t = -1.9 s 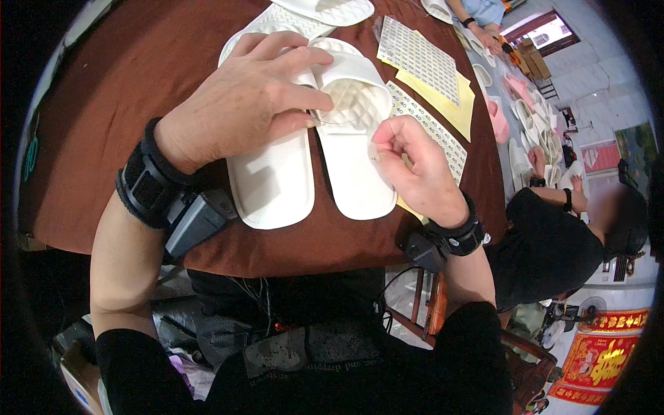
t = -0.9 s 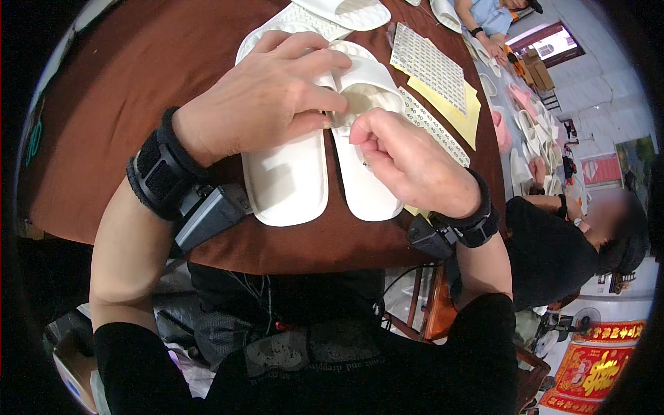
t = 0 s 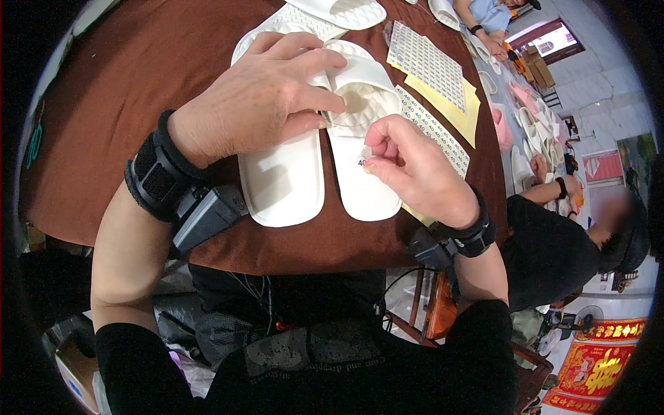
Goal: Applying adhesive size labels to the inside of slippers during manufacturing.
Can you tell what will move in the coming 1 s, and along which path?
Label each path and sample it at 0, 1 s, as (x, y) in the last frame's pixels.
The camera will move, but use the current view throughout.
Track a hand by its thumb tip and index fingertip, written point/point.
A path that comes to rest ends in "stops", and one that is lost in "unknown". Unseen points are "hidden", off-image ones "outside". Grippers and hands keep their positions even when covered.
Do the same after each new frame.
left hand: (304, 118)/(331, 106) (303, 69)/(333, 59)
right hand: (371, 163)/(374, 146) (417, 143)/(414, 137)

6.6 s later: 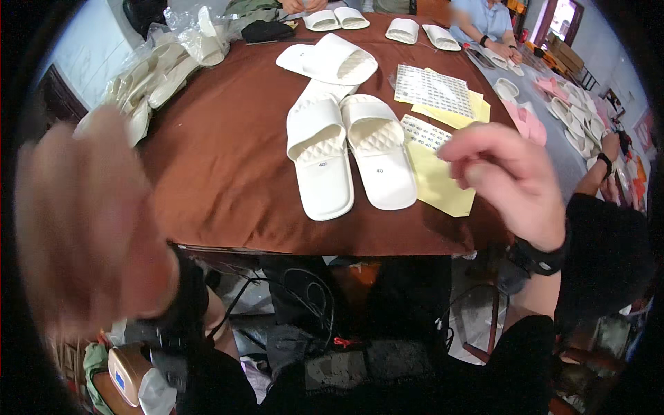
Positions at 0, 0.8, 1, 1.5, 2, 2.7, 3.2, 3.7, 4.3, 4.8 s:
white slipper: (320, 156) (330, 155) (341, 162) (344, 175) (469, 75) (530, 130) stops
white slipper: (378, 151) (378, 122) (380, 124) (392, 133) (440, 39) (511, 97) stops
white slipper: (328, 60) (328, 60) (328, 60) (328, 60) (328, 60) (328, 60) (334, 55) (369, 29) (357, 27) (399, 95)
white slipper: (322, 90) (322, 90) (322, 90) (322, 90) (322, 90) (322, 90) (322, 90) (315, 66) (326, 94) (352, 144)
right hand: (469, 174)/(446, 156) (355, 167)/(348, 139) (354, 166)/(358, 149) (362, 179)/(366, 155) (477, 62)/(478, 66) (377, 91)/(373, 66) (346, 87)/(342, 76) (380, 28)/(381, 33) (405, 23)/(396, 23) (414, 54)/(407, 66)

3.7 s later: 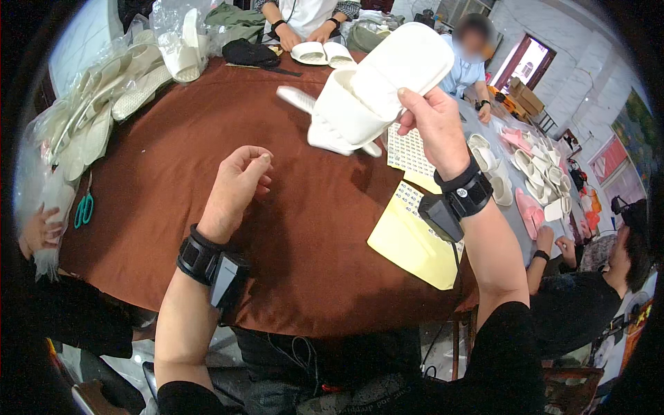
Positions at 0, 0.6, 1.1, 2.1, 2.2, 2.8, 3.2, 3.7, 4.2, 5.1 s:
white slipper: (382, 85) (374, 83) (403, 167) (420, 214) (419, 214) (390, 212) (304, 249) (307, 140) (330, 152) (283, 196)
white slipper: (320, 119) (331, 156) (349, 214) (365, 207) (365, 206) (345, 227) (344, 181) (331, 222) (350, 207) (346, 219)
left hand: (265, 157)/(271, 159) (288, 169)/(281, 150) (309, 207)/(299, 157) (353, 208)/(358, 179) (358, 206)/(363, 178) (380, 227)/(375, 216) (314, 197)/(312, 197) (299, 157)/(311, 157) (314, 143)/(333, 147) (264, 156)/(265, 150)
right hand: (401, 91)/(397, 95) (433, 95)/(422, 92) (432, 130)/(420, 139) (437, 177)/(424, 182) (436, 178)/(424, 182) (409, 176)/(396, 181) (425, 191)/(410, 187) (436, 211)/(422, 204) (398, 221)/(387, 193) (400, 172)/(391, 151)

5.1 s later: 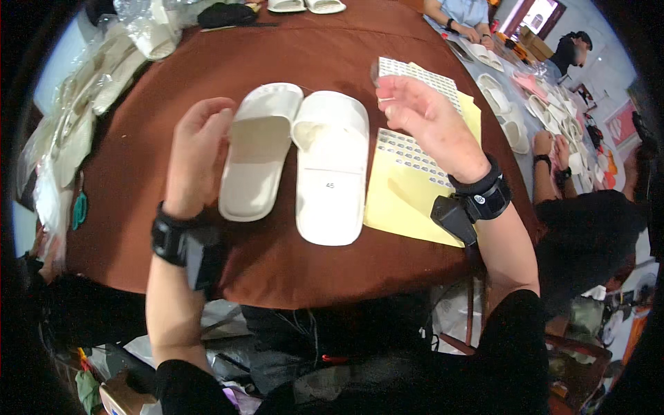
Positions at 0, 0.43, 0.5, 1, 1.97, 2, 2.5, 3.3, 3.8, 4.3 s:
left hand: (230, 112)/(234, 106) (231, 125)/(236, 119) stops
right hand: (390, 109)/(378, 86) (448, 163)/(441, 152) (447, 172)/(441, 162) (441, 187)/(433, 169) (440, 186)/(429, 169) (440, 186)/(430, 169) (440, 187)/(430, 167) (440, 187)/(430, 167) (440, 188)/(429, 167) (443, 192)/(435, 173)

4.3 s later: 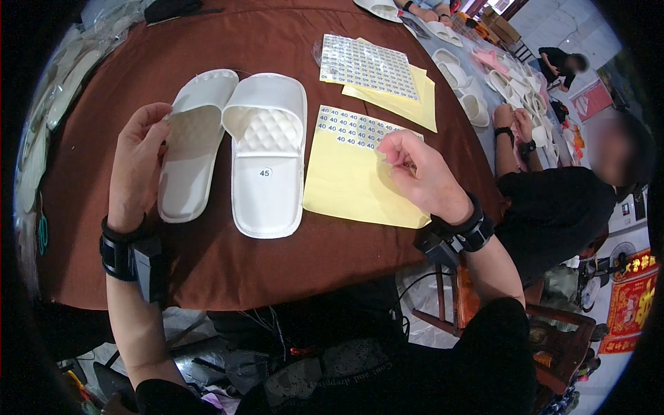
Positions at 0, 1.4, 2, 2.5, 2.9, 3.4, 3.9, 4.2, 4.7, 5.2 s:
small size 40 sticker: (382, 156) hidden hidden (202, 160) stops
left hand: (165, 121)/(173, 110) (172, 119)/(181, 112) (179, 114)/(185, 108) stops
right hand: (395, 170)/(384, 150) (223, 147)/(207, 130) (224, 142)/(203, 127) (208, 146)/(196, 141) (212, 138)/(195, 135) (213, 138)/(197, 133) (216, 139)/(198, 134) (217, 130)/(199, 127) (267, 69)/(255, 62) (263, 89)/(263, 73)

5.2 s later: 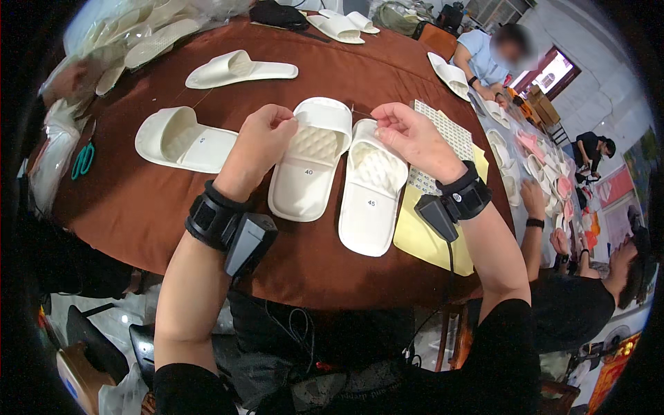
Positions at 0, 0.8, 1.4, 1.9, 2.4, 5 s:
white slipper: (309, 159) (314, 161) (325, 138) (494, 131) hidden hidden
white slipper: (372, 188) (372, 188) (379, 181) (511, 148) hidden hidden
small size 40 sticker: (309, 172) (309, 172) (328, 143) hidden hidden hidden
left hand: (294, 121)/(293, 121) (294, 117)/(295, 118) (290, 113)/(292, 114) (288, 113)/(289, 113) stops
right hand: (376, 134)/(375, 119) (372, 146)/(338, 128) (386, 122)/(366, 114) (519, 119)/(517, 105) (552, 186)/(544, 161) unknown

